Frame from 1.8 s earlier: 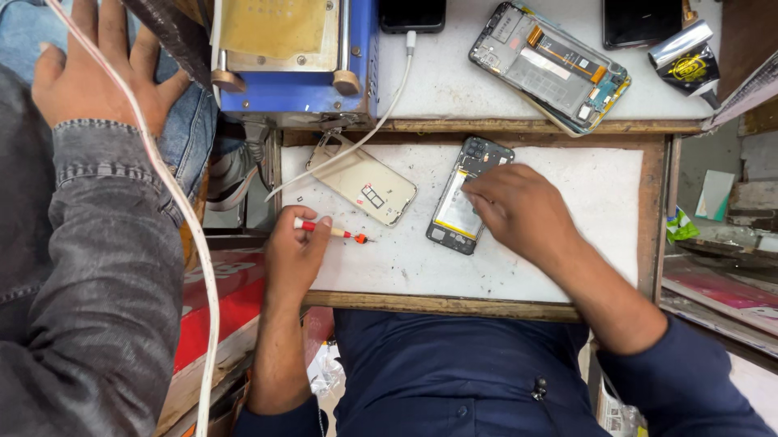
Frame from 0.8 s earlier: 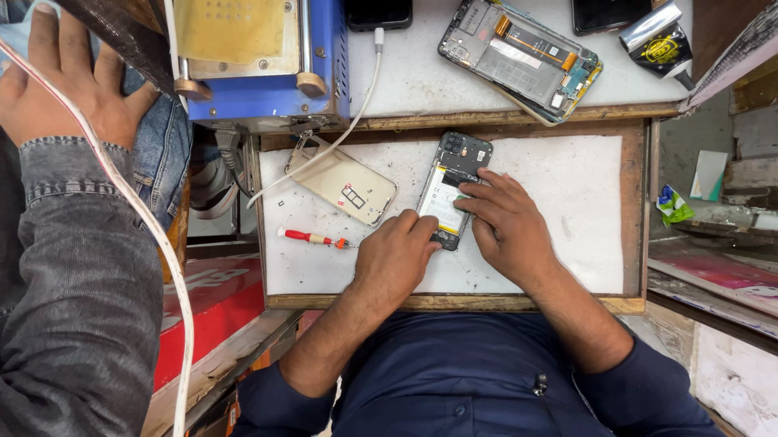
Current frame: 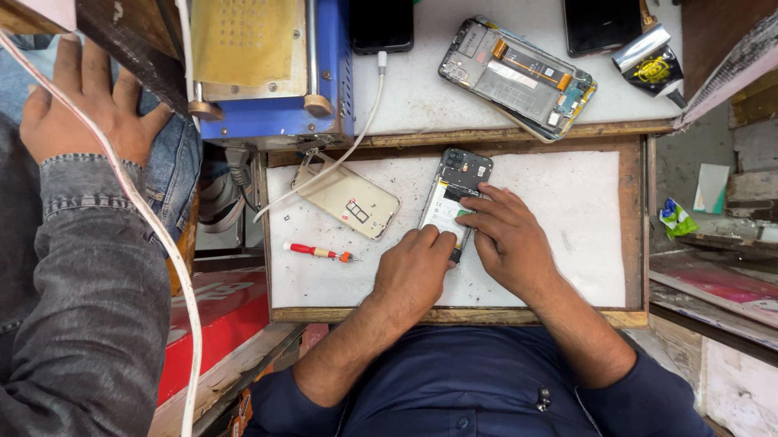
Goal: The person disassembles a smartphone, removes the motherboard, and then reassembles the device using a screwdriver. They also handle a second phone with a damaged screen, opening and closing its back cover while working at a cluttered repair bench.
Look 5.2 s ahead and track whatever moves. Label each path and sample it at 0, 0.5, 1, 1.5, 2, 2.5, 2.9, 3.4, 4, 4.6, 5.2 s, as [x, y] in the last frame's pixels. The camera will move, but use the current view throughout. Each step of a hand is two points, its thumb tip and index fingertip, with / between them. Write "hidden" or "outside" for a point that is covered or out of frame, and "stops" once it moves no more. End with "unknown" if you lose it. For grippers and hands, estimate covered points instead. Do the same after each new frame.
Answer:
opened smartphone with damaged purple screen: [453, 206] [452, 206] [451, 204] [454, 205] [431, 203] [453, 207] [456, 204] [450, 224] [462, 232] [471, 244] [471, 238]
small black and silver phone speaker module: [452, 255] [450, 255] [376, 216] [360, 204] stops
left hand: [451, 266]/[449, 245] [456, 270]/[447, 239] [367, 206]/[361, 199] [471, 255]/[458, 210] [390, 233]/[420, 199] [409, 232]/[442, 205] [432, 225]/[442, 198] [463, 267]/[451, 197] [467, 276]/[460, 203] [445, 270]/[443, 227] [330, 235]/[319, 241]
right hand: [479, 231]/[461, 219] [479, 232]/[460, 221] [481, 231]/[461, 221] [519, 217]/[499, 206] [503, 212]/[502, 180] [489, 217]/[459, 207] [488, 211]/[468, 197] [468, 246]/[466, 219] [492, 231]/[489, 199] [508, 244]/[507, 224] [511, 234]/[497, 210]

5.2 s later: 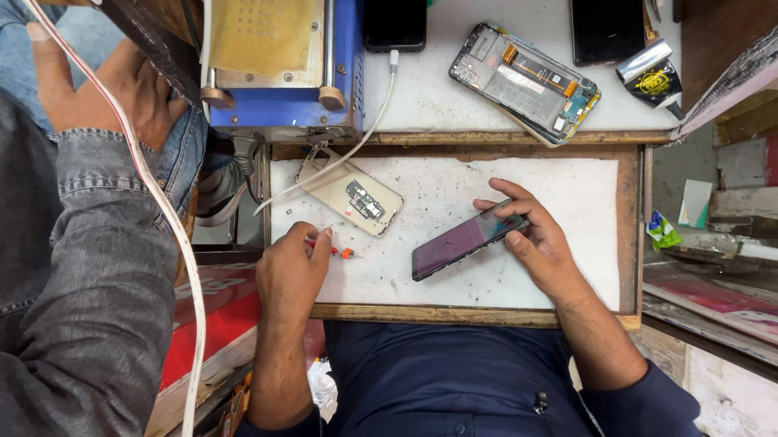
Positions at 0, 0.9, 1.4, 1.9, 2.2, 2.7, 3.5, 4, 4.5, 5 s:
opened smartphone with damaged purple screen: [469, 240] [457, 239] [481, 229] [454, 239] [462, 235] [456, 250] stops
metal tweezers: outside outside outside outside [419, 214] [370, 267] [447, 286] [463, 275] stops
left hand: [328, 233]/[316, 238] [625, 53]/[631, 17] [652, 7]/outside outside [427, 218]/[412, 199] [371, 275]/[371, 254] [454, 283]/[456, 271] [465, 281]/[468, 273] [464, 279]/[467, 276] [464, 282]/[461, 280]
right hand: [509, 237]/[496, 214] [491, 227]/[480, 208] [481, 222]/[472, 204] [494, 229]/[484, 216] [494, 257]/[501, 243] [476, 282]/[497, 226] [484, 268]/[497, 230] [478, 272]/[494, 235] [480, 275]/[500, 242] [479, 276]/[503, 246]

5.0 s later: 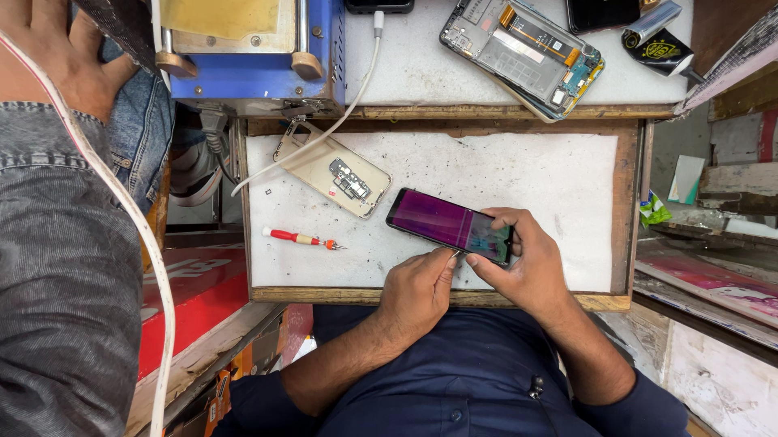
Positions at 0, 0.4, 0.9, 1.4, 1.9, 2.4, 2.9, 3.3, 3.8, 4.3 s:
opened smartphone with damaged purple screen: [450, 226] [449, 227] [450, 227] [461, 238] [461, 213] [474, 206] [486, 216] [465, 213] stops
red and white precision screwdriver: [304, 239] [304, 239] [304, 239] [304, 239] [304, 239] [304, 239] [304, 239] [304, 239] [339, 244] [420, 195]
metal tweezers: [451, 257] [451, 258] [442, 265] [388, 257] [389, 249] [384, 221] [353, 218] [324, 214] [285, 209] [285, 209]
left hand: [454, 262]/[451, 261] [453, 265]/[455, 256] [448, 270]/[446, 254] [404, 264]/[397, 234] [416, 246]/[415, 255] [391, 230]/[391, 202] [347, 239]/[355, 220] [291, 229]/[297, 207] [341, 253]/[339, 238] [429, 192]/[418, 168]
right hand: [470, 256]/[495, 226] [470, 257]/[497, 226] [475, 257]/[500, 227] [492, 271]/[513, 222] [517, 203]/[512, 174] [532, 186]/[516, 168] [467, 174]/[455, 167] [440, 187]/[431, 175] [449, 254]/[439, 230] [442, 253]/[432, 229]

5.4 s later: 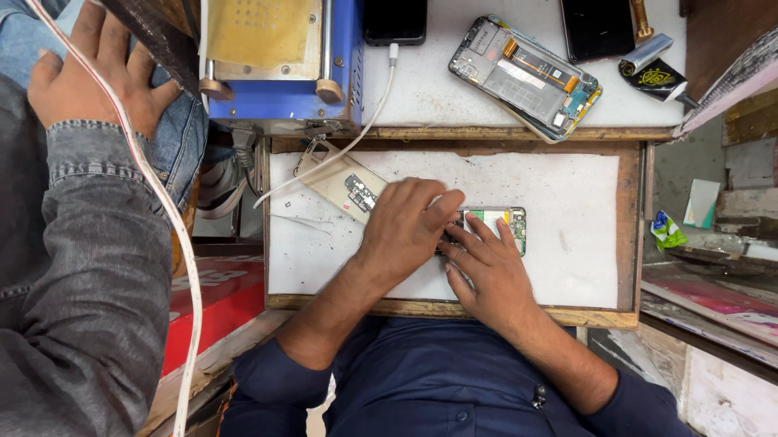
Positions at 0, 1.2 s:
left hand: [455, 219]/[459, 197] [452, 206]/[446, 185]
right hand: [450, 270]/[441, 245] [456, 224]/[458, 209]

